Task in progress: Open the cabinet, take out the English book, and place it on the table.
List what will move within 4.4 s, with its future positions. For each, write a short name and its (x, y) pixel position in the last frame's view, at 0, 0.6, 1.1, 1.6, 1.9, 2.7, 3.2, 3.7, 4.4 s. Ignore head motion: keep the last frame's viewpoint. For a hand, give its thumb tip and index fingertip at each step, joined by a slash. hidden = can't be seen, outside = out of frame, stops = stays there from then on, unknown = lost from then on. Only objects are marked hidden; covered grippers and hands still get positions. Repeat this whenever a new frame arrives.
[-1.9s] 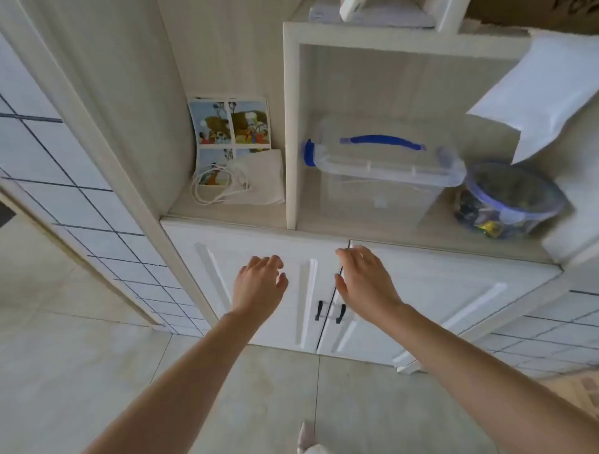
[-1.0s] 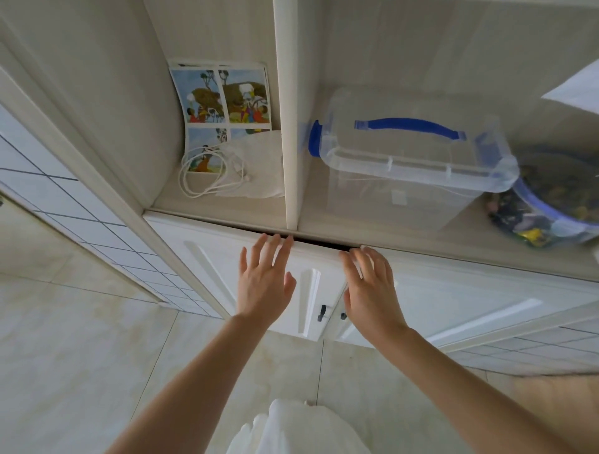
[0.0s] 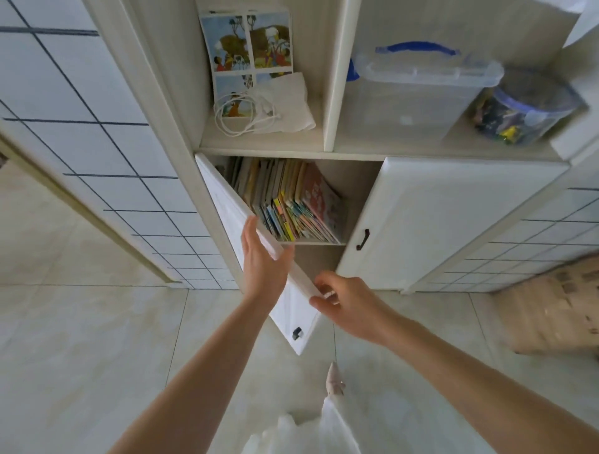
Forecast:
white cabinet door with black handle: (264, 267) (196, 289) (175, 281) (214, 230) stops
stack of books with red and blue English textbook cover: (316, 204) (316, 204) (316, 204) (316, 204) (316, 204) (310, 205) (310, 205) (319, 200) (313, 222)
left hand: (289, 242)/(254, 214) (179, 281)/(172, 242) (132, 280)/(139, 249) (208, 230)/(216, 214) (264, 230)/(268, 219) (317, 214)/(290, 206) (318, 218)/(300, 215) (332, 220)/(307, 211) (323, 244)/(300, 235)
right hand: (308, 297)/(313, 293) (143, 348)/(168, 313) (113, 332)/(135, 308) (279, 257)/(275, 254) (324, 222)/(321, 221) (284, 184)/(299, 191) (285, 193)/(298, 192) (303, 190)/(315, 184) (313, 204)/(318, 197)

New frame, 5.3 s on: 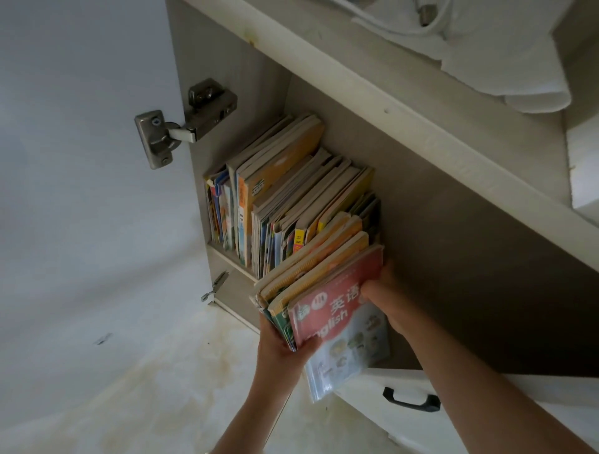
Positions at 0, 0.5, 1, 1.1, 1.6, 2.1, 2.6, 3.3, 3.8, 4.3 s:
stack of books with red and blue English textbook cover: (329, 309) (315, 307) (232, 399) (207, 435) outside hidden hidden hidden hidden hidden
left hand: (324, 338)/(293, 293) (307, 344)/(294, 295) outside/(206, 374) outside/(166, 395) unknown
right hand: (357, 288)/(372, 265) (360, 300)/(352, 284) (306, 373)/(295, 300) (285, 401)/(286, 304) outside unknown

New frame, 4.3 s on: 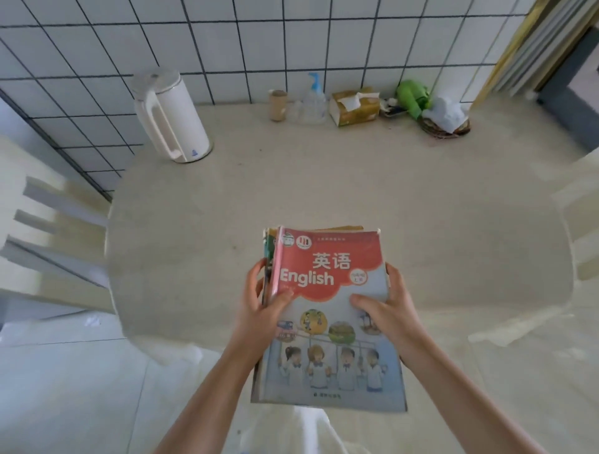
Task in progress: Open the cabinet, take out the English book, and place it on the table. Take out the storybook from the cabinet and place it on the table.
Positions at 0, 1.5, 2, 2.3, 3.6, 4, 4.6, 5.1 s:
stack of books with red and blue English textbook cover: (328, 316) (303, 241) (306, 238) (300, 225) (281, 222) (281, 214) stops
left hand: (295, 287)/(273, 259) (264, 237)/(259, 205) (270, 236)/(262, 228) (271, 216)/(261, 204) (252, 197)/(250, 192) (277, 195)/(275, 193) (352, 272)/(358, 271) (437, 399)/(450, 409)
right hand: (352, 298)/(371, 266) (310, 234)/(311, 206) (325, 233)/(323, 210) (319, 211)/(319, 190) (300, 193)/(313, 189) (341, 205)/(338, 199) (406, 328)/(406, 322) outside

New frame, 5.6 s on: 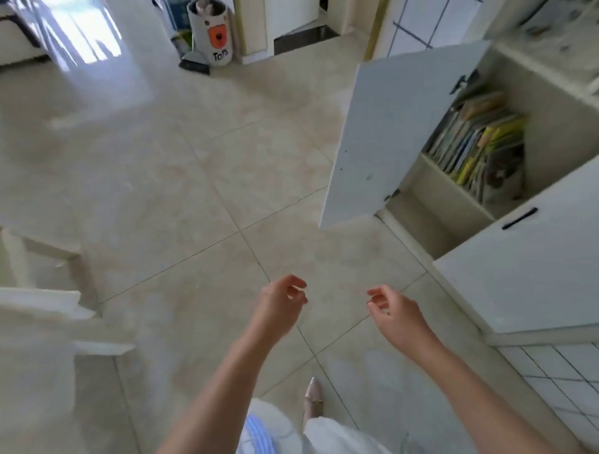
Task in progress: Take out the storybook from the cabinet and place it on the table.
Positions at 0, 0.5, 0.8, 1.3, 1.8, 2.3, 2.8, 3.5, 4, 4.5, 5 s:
stack of books with My Noisy Schoolbag storybook cover: (496, 164) (496, 164) (496, 164) (496, 164) (492, 159) (491, 164) (490, 166) (501, 170) (500, 175) (499, 168) (481, 181)
left hand: (297, 299)/(306, 291) (387, 208)/(397, 206) (430, 159)/(439, 159) (470, 150)/(474, 144) (476, 161)/(475, 147) (482, 163)/(469, 149) (479, 165)/(473, 150) (500, 178)/(486, 155) (499, 170)/(484, 156) (497, 169)/(488, 155) (480, 172)/(474, 153)
right hand: (369, 303)/(366, 295) (459, 225)/(457, 221) (487, 178)/(485, 178) (518, 150)/(514, 152) (509, 126)/(495, 153) (497, 109)/(492, 142) (489, 126)/(484, 144) (505, 138)/(499, 150) (523, 158)/(500, 183) (510, 155)/(492, 172) (485, 180)/(494, 176)

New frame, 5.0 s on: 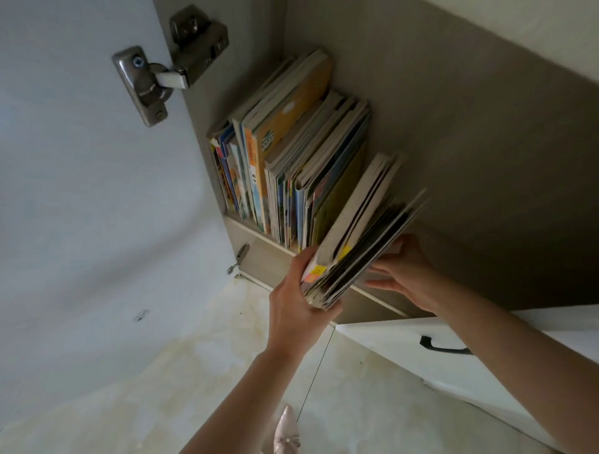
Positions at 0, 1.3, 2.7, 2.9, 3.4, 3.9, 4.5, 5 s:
stack of books with My Noisy Schoolbag storybook cover: (358, 239) (322, 244) (325, 270) (298, 323) hidden hidden hidden hidden
left hand: (350, 293)/(320, 245) (295, 299)/(286, 260) (294, 311)/(266, 282) (279, 384)/(239, 351) unknown
right hand: (364, 266)/(377, 242) (361, 265)/(356, 227) (370, 302)/(367, 254) (373, 353)/(362, 278) unknown

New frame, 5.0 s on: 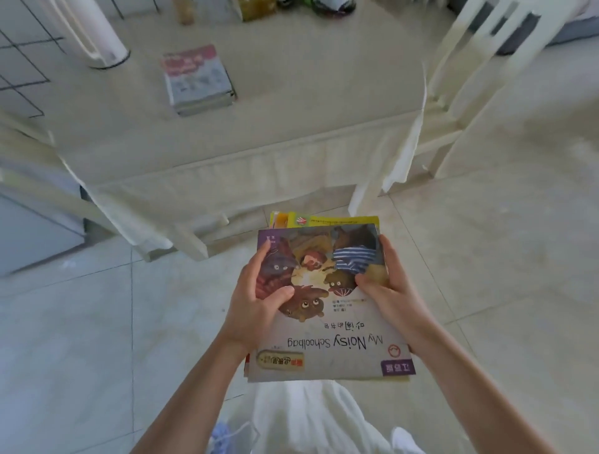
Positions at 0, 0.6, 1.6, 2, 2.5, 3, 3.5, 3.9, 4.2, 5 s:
stack of books with My Noisy Schoolbag storybook cover: (326, 300) (238, 185) (269, 68) (270, 47) (287, 45) (293, 62) (285, 41) (234, 18) (200, 29) (192, 56)
left hand: (293, 290)/(273, 241) (207, 183)/(188, 147) (247, 67)/(218, 40) (254, 63)/(243, 46) (269, 58)/(259, 55) (272, 82)/(264, 66) (269, 56)/(265, 51) (222, 36)/(202, 26) (184, 36)/(175, 41) (174, 57)/(171, 65)
right hand: (359, 278)/(374, 233) (264, 166)/(275, 126) (285, 55)/(301, 56) (291, 45)/(286, 33) (307, 62)/(304, 39) (302, 60)/(307, 44) (306, 51)/(300, 36) (256, 15)/outside (213, 17)/(221, 8) (202, 48)/(215, 47)

